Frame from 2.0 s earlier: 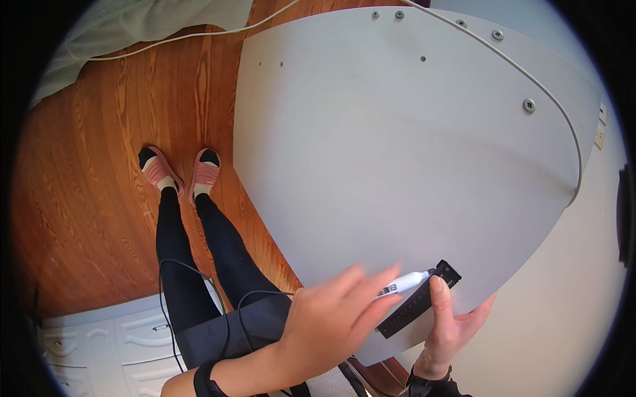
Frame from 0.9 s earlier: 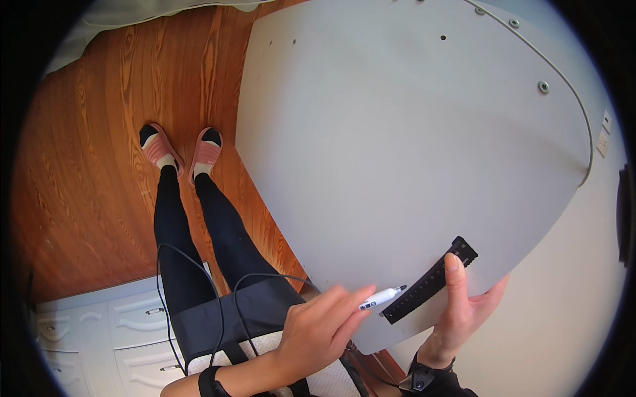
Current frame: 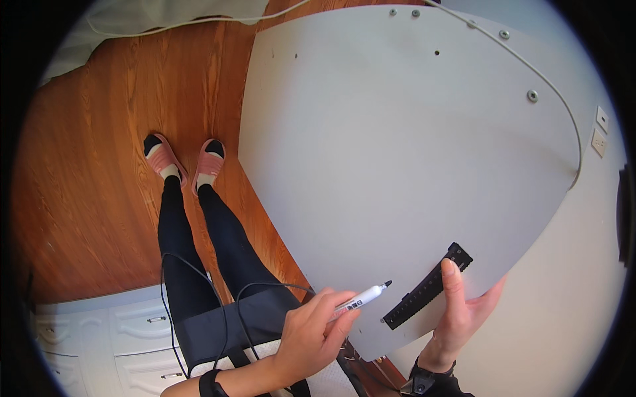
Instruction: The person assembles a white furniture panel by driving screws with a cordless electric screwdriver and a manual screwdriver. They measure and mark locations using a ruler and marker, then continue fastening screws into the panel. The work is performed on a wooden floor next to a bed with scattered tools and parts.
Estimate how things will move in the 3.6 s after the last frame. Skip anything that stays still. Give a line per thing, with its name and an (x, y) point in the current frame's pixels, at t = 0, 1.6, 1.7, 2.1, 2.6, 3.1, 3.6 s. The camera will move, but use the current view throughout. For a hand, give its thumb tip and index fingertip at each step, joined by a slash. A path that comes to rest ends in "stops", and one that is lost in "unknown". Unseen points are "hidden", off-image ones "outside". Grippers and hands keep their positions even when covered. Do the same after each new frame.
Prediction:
white marker pen: (360, 300) (48, 187) (30, 174) hidden hidden hidden hidden
black ruler: (426, 289) (162, 319) (92, 206) hidden hidden hidden hidden
right hand: (447, 265)/(485, 235) (294, 231)/(302, 263) (204, 63)/(219, 131) unknown

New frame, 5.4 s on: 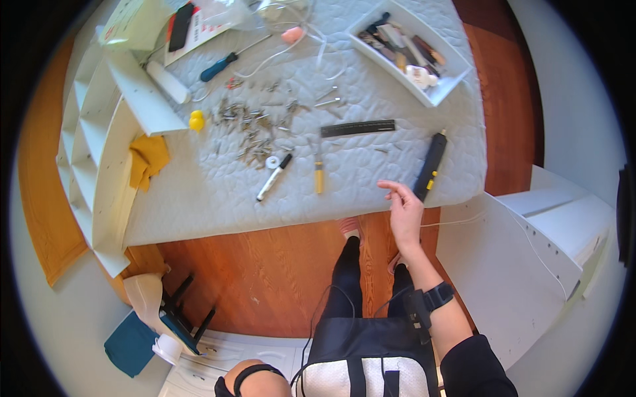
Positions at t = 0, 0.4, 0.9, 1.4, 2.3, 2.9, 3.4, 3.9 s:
yellow-handled screwdriver: (319, 169) (297, 162) (470, 337) (500, 345) (503, 343) (504, 344) (498, 345) (498, 349)
left hand: outside (300, 167)/(289, 166) (466, 340)/(468, 330) (491, 352)/(500, 342) (494, 350)/(504, 341) (495, 349)/(504, 341) (491, 350)/(503, 341) (491, 354)/(502, 345)
right hand: (394, 190)/(383, 184) (438, 286)/(433, 274) (531, 348)/(535, 337) (529, 347)/(526, 332) (531, 349)/(530, 331) stops

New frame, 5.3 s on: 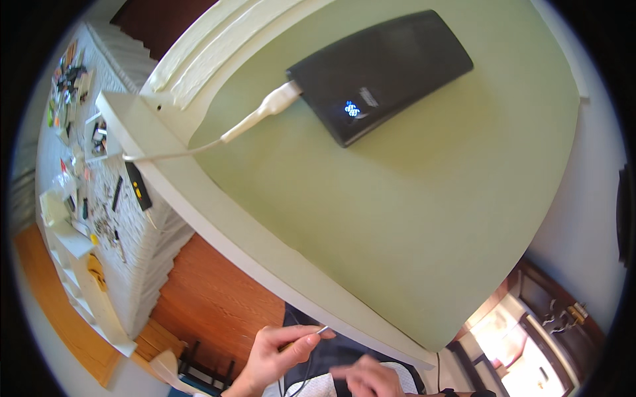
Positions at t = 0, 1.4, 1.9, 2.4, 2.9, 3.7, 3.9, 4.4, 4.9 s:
yellow-handled screwdriver: (310, 336) (335, 332) (352, 358) (319, 358) (314, 340) (327, 332) (323, 324) (339, 326) (329, 333)
left hand: (315, 336)/(327, 332) (332, 340)/(330, 345) (342, 370)/(342, 367) (310, 364)/(310, 383) (309, 345)/(309, 363) (324, 353)/(317, 352) (322, 328)/(319, 349) (337, 346)/(326, 352) (331, 345)/(316, 354)
right hand: (351, 384)/(342, 373) (336, 306)/(357, 241) (504, 324)/(524, 286) outside/(477, 345) (368, 340)/(379, 262) (384, 297)/(403, 238) (397, 286)/(402, 234) (412, 294)/(404, 253) (419, 284)/(412, 229)

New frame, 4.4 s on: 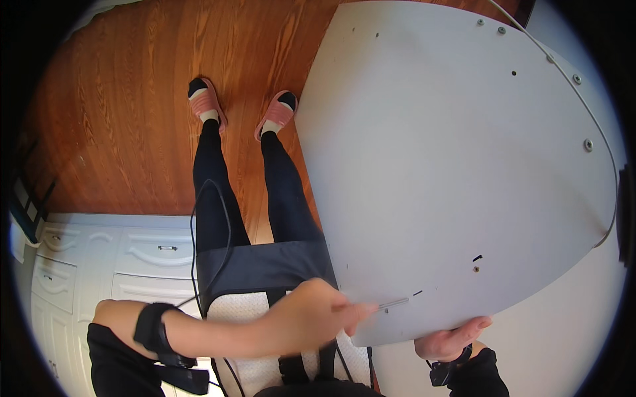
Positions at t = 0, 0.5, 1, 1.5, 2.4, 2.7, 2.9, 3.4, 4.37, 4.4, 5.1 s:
left hand: (368, 325)/(332, 322) (368, 325)/(331, 325) (383, 326)/(341, 336) (365, 326)/(329, 329) (376, 330)/(342, 325) (374, 330)/(341, 327) (378, 327)/(343, 328) (379, 329)/(340, 330) (373, 328)/(338, 336) (374, 327)/(338, 336) (382, 296)/(347, 309)
right hand: (474, 321)/(457, 287) (480, 319)/(466, 278) (480, 324)/(463, 283) (483, 321)/(466, 291) (475, 326)/(505, 314) (462, 333)/(492, 313) (467, 324)/(503, 321) (498, 327)/(488, 297) (481, 336)/(484, 305) (486, 330)/(481, 302) (492, 311)/(477, 274)

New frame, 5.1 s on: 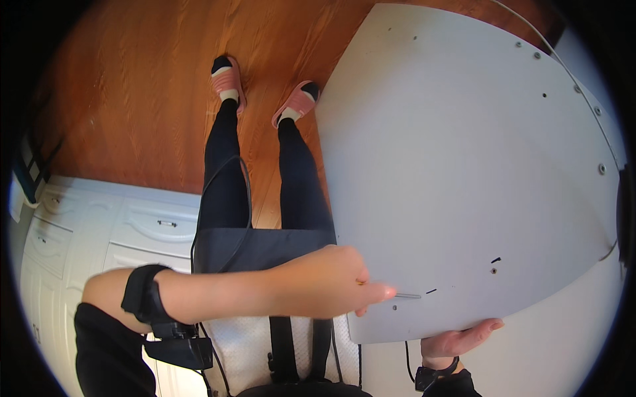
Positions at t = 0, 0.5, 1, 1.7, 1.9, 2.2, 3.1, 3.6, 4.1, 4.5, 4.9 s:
yellow-handled screwdriver: (394, 294) (424, 277) (433, 270) (445, 278) (460, 282) (458, 274) (448, 273) (444, 266) (457, 272) (451, 270) (453, 268)
left hand: (393, 291)/(354, 302) (406, 292)/(403, 267) (422, 291)/(399, 273) (420, 295)/(413, 268) (428, 292)/(441, 258) (436, 290)/(428, 274) (438, 291)/(408, 286) (433, 279)/(420, 269) (441, 279)/(418, 260) (452, 285)/(412, 292) (456, 282)/(419, 297)
right hand: (497, 322)/(484, 283) (540, 306)/(524, 266) (531, 312)/(518, 275) (539, 313)/(512, 270) (539, 313)/(515, 266) (540, 314)/(509, 264) (511, 313)/(492, 279) (487, 305)/(485, 280) (514, 307)/(487, 276) (517, 326)/(502, 277) (510, 323)/(501, 277)

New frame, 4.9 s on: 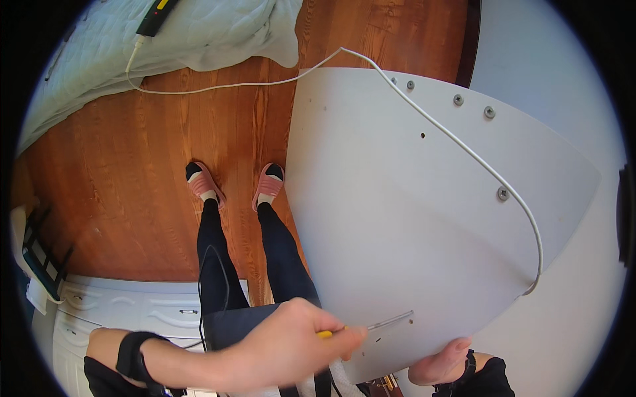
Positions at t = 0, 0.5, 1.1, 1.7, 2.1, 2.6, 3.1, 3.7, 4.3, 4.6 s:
yellow-handled screwdriver: (365, 329) (371, 326) (369, 322) (355, 324) (351, 322) (346, 322) (351, 324) (357, 328) stops
left hand: (364, 340)/(343, 352) (369, 332)/(344, 354) (365, 331)/(335, 343) (351, 324)/(335, 315) (343, 321)/(332, 313) (341, 326)/(328, 317) (357, 332)/(334, 325) (352, 332)/(330, 324) (357, 340)/(332, 340) (360, 341)/(338, 341)
right hand: (460, 350)/(449, 309) (458, 341)/(435, 304) (452, 332)/(434, 300) (440, 329)/(425, 286) (439, 328)/(426, 283) (442, 328)/(420, 288) (441, 329)/(423, 285) (447, 336)/(438, 292) (440, 337)/(446, 288) (443, 336)/(451, 289)

